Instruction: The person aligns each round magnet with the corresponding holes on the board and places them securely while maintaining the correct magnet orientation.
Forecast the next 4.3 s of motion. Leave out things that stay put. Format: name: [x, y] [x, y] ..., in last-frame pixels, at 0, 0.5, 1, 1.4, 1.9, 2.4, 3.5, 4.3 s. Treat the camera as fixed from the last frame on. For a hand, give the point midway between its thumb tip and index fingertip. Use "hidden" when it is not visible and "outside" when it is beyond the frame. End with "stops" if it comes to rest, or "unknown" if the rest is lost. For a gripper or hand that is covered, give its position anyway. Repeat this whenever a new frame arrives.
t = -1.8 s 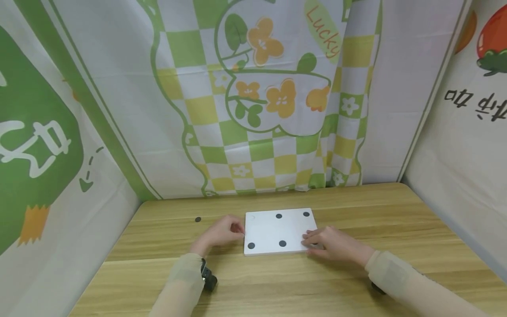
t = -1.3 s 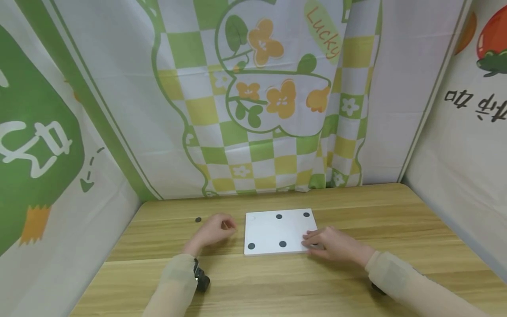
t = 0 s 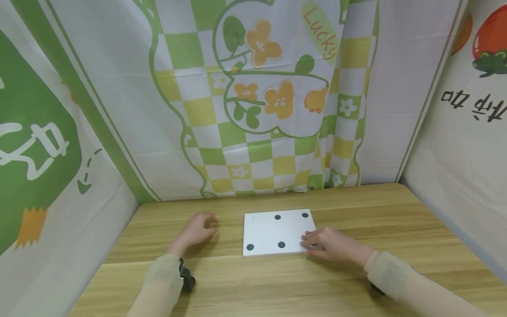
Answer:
left hand: [212, 223] [207, 219] [202, 218] [197, 218] [194, 218] stops

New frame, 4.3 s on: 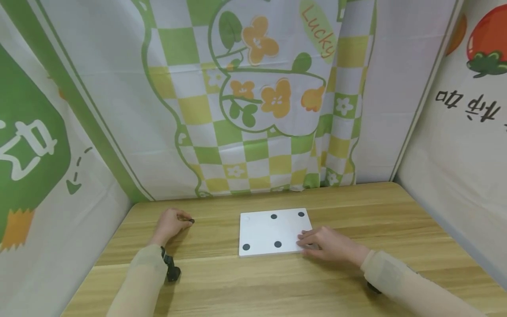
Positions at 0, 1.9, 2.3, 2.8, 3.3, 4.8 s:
small round black magnet: [193, 221] [197, 217] [201, 216] [206, 215] [213, 213] [231, 213]
left hand: [187, 219] [191, 216] [195, 215] [200, 214] [208, 213] [225, 213]

